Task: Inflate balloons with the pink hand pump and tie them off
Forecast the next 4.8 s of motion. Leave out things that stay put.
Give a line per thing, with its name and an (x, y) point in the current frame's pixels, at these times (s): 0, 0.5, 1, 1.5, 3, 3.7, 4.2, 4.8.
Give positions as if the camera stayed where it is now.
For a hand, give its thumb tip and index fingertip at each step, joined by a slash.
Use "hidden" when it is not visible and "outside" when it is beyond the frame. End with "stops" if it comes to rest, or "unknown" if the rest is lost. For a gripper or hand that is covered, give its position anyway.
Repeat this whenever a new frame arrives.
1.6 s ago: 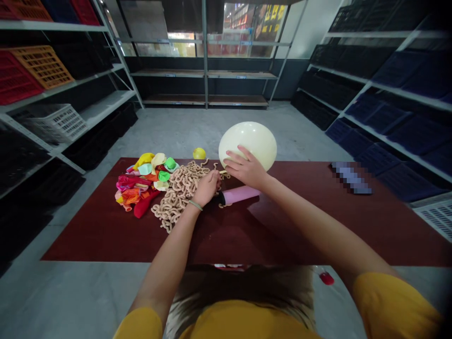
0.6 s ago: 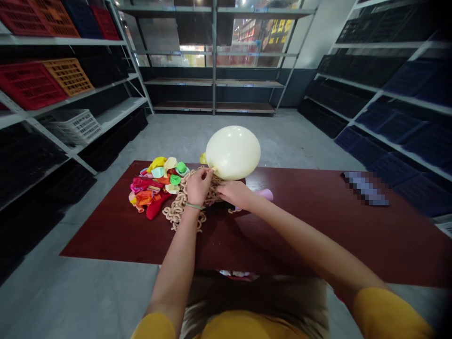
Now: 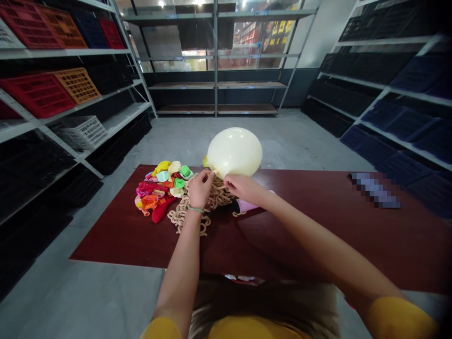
pale yellow balloon: (234, 153) (233, 154) (260, 164) (258, 161) (242, 153) (229, 153) (251, 160) (239, 157)
piece of beige string: (221, 186) (240, 162) (258, 141) (236, 168) (229, 175) (232, 178) (238, 180) (241, 175)
left hand: (213, 174)/(214, 175) (223, 178)/(224, 180) (232, 183)/(233, 185) (235, 182)/(234, 183) (218, 173)/(220, 175) (223, 173)/(224, 170) (232, 185)/(237, 177) (238, 180)/(239, 186)
right hand: (228, 186)/(226, 187) (250, 148)/(245, 149) (264, 97)/(261, 96) (249, 156)/(240, 157) (239, 179)/(237, 178) (244, 179)/(242, 179) (248, 172)/(243, 173) (244, 171)/(242, 166)

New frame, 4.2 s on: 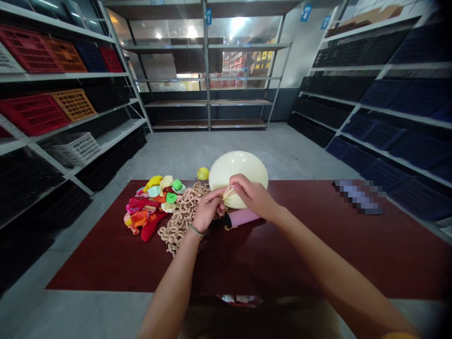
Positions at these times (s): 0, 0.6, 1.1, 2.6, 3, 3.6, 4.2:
pale yellow balloon: (239, 173) (228, 171) (244, 177) (244, 175) (237, 171) (225, 172) (223, 172)
piece of beige string: (227, 193) (230, 188) (230, 197) (234, 197) (235, 197) (234, 199) (229, 199)
left hand: (222, 198)/(227, 190) (227, 193)/(229, 198) (232, 201)/(233, 208) (233, 196)/(232, 202) unknown
right hand: (235, 185)/(230, 186) (231, 184)/(230, 179) (220, 185)/(223, 182) (245, 202)/(241, 201) (244, 198)/(240, 195) (241, 201)/(238, 201) (237, 204)/(236, 207)

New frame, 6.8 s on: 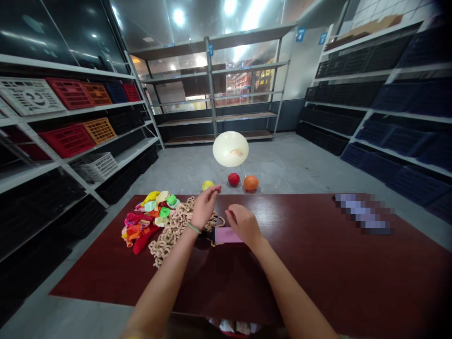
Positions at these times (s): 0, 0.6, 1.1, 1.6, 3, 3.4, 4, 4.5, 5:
pink hand pump: (227, 235) (227, 235) (227, 235) (227, 235) (237, 220) (238, 218) (239, 217) (240, 218) (245, 215)
red balloon: (142, 242) (142, 242) (142, 242) hidden (193, 206) (195, 212) (196, 208) stops
left hand: (217, 192)/(221, 186) (176, 222)/(180, 218) (148, 242)/(147, 232) (152, 238)/(155, 237) (192, 205)/(195, 202) (195, 208)/(196, 205) (198, 205)/(202, 207) (198, 206)/(202, 212) (201, 209)/(205, 207)
right hand: (228, 212)/(228, 214) (207, 236)/(207, 228) (197, 248)/(194, 241) (197, 250)/(192, 242) (244, 228)/(243, 211) (245, 227)/(244, 210) (245, 226)/(245, 209) (246, 226)/(245, 208) (254, 223)/(249, 208)

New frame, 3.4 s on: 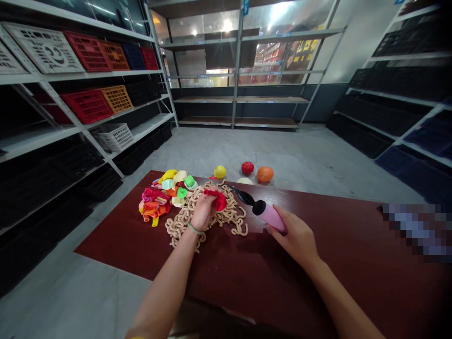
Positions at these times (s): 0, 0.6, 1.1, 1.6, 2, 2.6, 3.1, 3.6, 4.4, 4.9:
pink hand pump: (269, 215) (270, 213) (271, 214) (278, 213) (281, 215) (274, 219) (271, 217) (259, 219) (255, 219) (259, 220)
red balloon: (218, 200) (221, 195) (220, 196) (222, 195) (223, 200) (228, 207) (228, 204) (218, 190) (217, 192) (218, 181)
left hand: (219, 195)/(219, 192) (223, 192)/(225, 195) (223, 193)/(225, 200) (225, 196)/(228, 195) (227, 203)/(230, 197) (230, 211)/(234, 208) (231, 210)/(234, 195) (216, 192)/(230, 191) (218, 190)/(230, 191) (225, 174)/(232, 183)
right hand: (271, 224)/(273, 205) (271, 223)/(274, 205) (273, 223)/(276, 204) (283, 222)/(282, 204) (286, 222)/(282, 205) (282, 226)/(275, 208) (277, 225)/(273, 208) (263, 228)/(263, 209) (258, 229)/(259, 209) (258, 230)/(262, 212)

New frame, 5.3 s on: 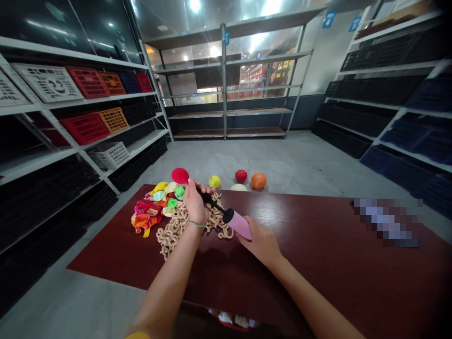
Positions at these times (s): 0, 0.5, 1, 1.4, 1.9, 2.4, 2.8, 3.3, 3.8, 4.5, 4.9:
red balloon: (180, 176) (199, 185) (173, 175) (184, 183) (160, 173) (183, 179) (182, 170) (162, 163) (196, 171) (188, 176) (150, 161)
left hand: (191, 177)/(199, 185) (217, 194)/(226, 197) (186, 180)/(195, 188) (197, 188)/(206, 195) (176, 177)/(186, 184) (191, 183)/(200, 193) (188, 174)/(197, 185) (172, 168)/(181, 178) (209, 181)/(215, 194) (207, 185)/(212, 195) (176, 166)/(185, 175)

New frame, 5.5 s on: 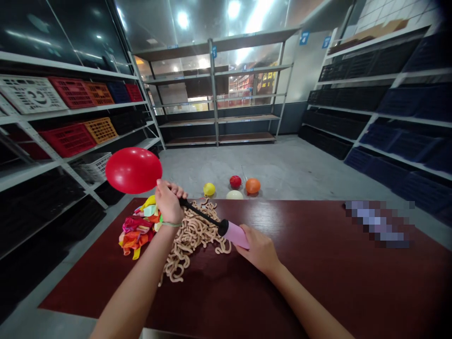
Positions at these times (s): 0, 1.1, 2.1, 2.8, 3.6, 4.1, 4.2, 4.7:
red balloon: (134, 170) (177, 179) (143, 172) (143, 169) (140, 179) (151, 176) (138, 171) (176, 177)
left hand: (162, 178)/(172, 187) (198, 192)/(205, 203) (172, 181)/(181, 188) (171, 178)/(181, 186) (172, 180)/(182, 188) (180, 184)/(189, 193) (170, 180)/(179, 188) (205, 195)/(213, 204)

